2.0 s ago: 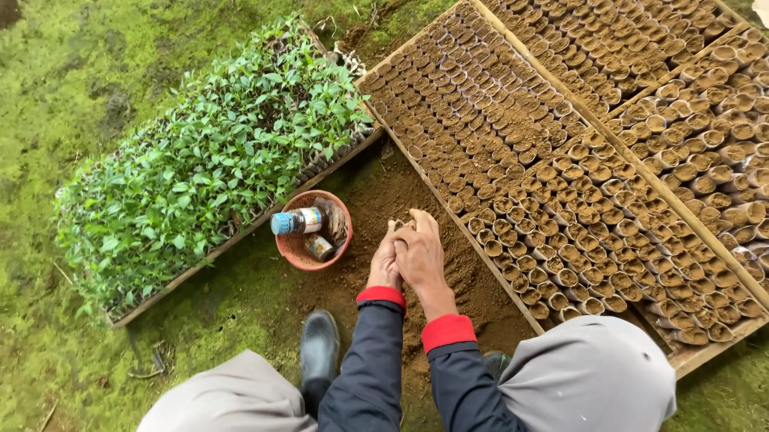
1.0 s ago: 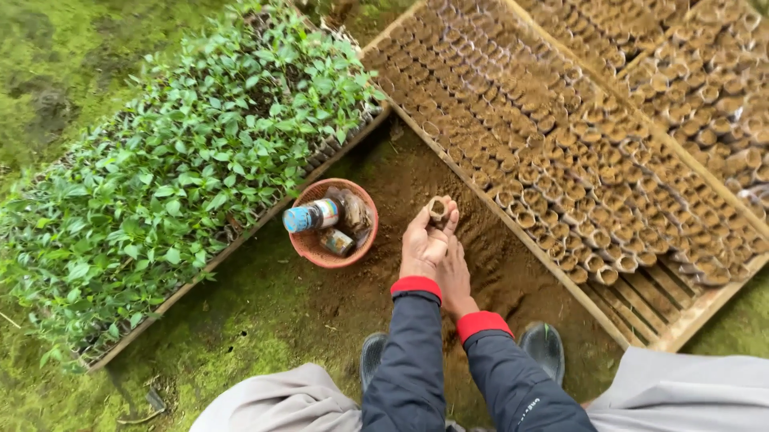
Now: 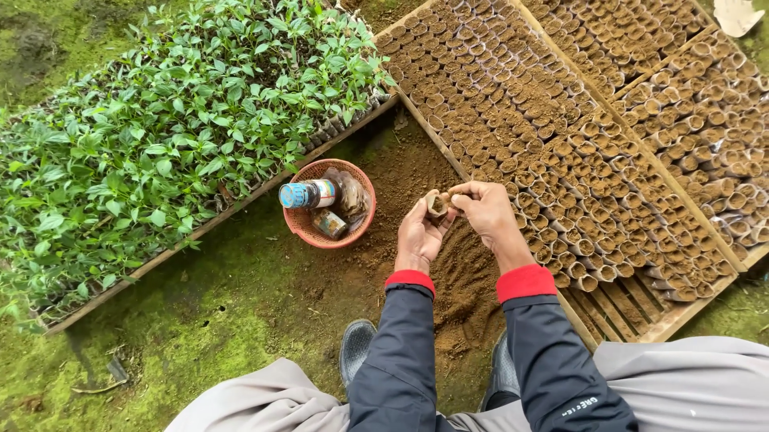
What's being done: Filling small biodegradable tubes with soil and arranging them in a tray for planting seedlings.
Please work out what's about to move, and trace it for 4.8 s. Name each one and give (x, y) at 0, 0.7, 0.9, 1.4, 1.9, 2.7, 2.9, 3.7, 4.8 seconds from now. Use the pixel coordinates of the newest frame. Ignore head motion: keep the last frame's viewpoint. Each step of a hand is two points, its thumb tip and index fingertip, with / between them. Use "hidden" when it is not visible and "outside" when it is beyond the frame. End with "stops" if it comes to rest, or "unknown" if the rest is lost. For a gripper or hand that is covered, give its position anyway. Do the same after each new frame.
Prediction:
left hand: (420, 197)/(433, 190) (423, 199)/(435, 192) (424, 200)/(435, 193) (411, 210)/(424, 204) (410, 207)/(425, 202) (423, 205)/(435, 197) (427, 207)/(438, 199) (429, 206)/(438, 198) (417, 208)/(431, 204)
right hand: (455, 196)/(450, 187) (453, 205)/(445, 200) (436, 217)/(432, 213) (455, 238)/(465, 218) (434, 282)/(434, 270) (455, 208)/(452, 199) (456, 207)/(452, 198) (442, 212)/(444, 207) (429, 283)/(436, 269)

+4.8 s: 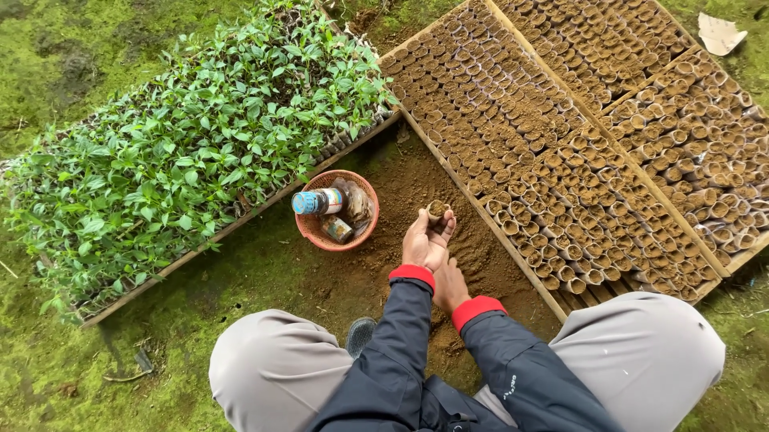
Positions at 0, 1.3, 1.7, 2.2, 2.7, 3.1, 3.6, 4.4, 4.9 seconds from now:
small translucent planting tube: (436, 214) (444, 214) (474, 220) (509, 242) (580, 279) (562, 275) (559, 275) (579, 289) (579, 289)
left hand: (420, 212)/(433, 208) (428, 212)/(444, 207) (453, 214)/(470, 209) (489, 226)/(503, 228) (531, 278)/(530, 282) (541, 279)/(536, 278) (542, 277)/(538, 273) (472, 257)/(471, 249) (396, 240)/(414, 245)
right hand: (432, 285)/(439, 272) (445, 215)/(449, 210) (470, 220)/(470, 211) (509, 237)/(505, 233) (570, 276)/(567, 272) (559, 271)/(552, 268) (557, 266)/(559, 264) (506, 251)/(507, 242) (447, 232)/(449, 251)

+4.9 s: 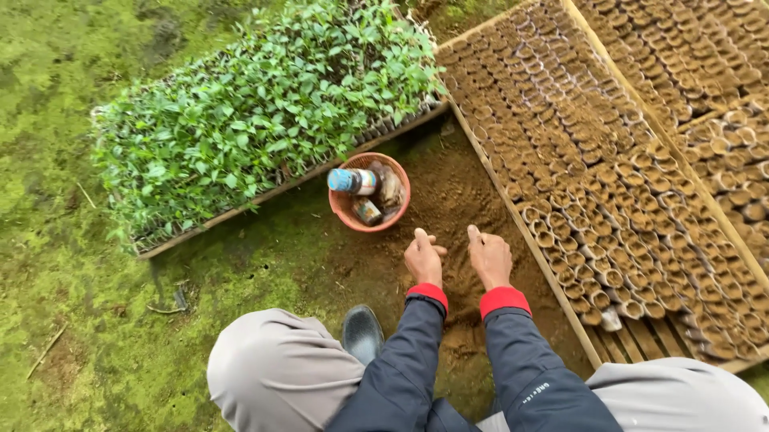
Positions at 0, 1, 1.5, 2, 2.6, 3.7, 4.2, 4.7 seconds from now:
small translucent planting tube: hidden hidden hidden hidden (446, 204) (457, 217) (460, 226) (452, 226)
left hand: (417, 231)/(436, 239) (417, 234)/(424, 229) (415, 233)/(422, 230) (413, 233)/(420, 232) (415, 210)/(429, 213) (444, 213)/(442, 209) (449, 220)/(448, 217) (448, 221)/(449, 221)
right hand: (471, 230)/(471, 249) (390, 194)/(391, 199) (397, 194)/(396, 197) (391, 190)/(394, 201) (450, 197)/(451, 205) (464, 215)/(467, 215) (465, 224)/(460, 216) (453, 226)/(451, 217)

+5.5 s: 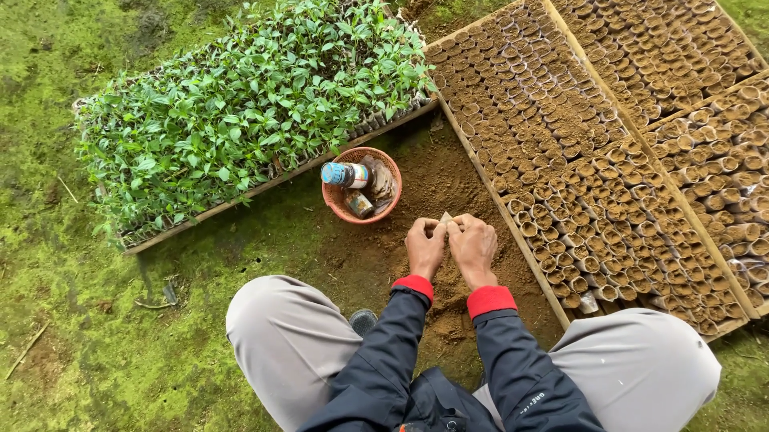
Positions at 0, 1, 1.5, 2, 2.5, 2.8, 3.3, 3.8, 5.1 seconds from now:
left hand: (446, 225)/(441, 225) (428, 221)/(428, 224) (425, 224)/(424, 228) (440, 225)/(440, 228) (445, 226)/(447, 229) (446, 228)/(448, 230) (452, 224)/(451, 228) (440, 223)/(446, 218) (424, 214)/(438, 209)
right hand: (452, 225)/(452, 224) (442, 274)/(462, 267) (449, 228)/(449, 223) (451, 221)/(450, 217) (461, 222)/(458, 215) (461, 232)/(464, 231) (459, 230)/(463, 222) (458, 233)/(459, 224) (445, 273)/(444, 269)

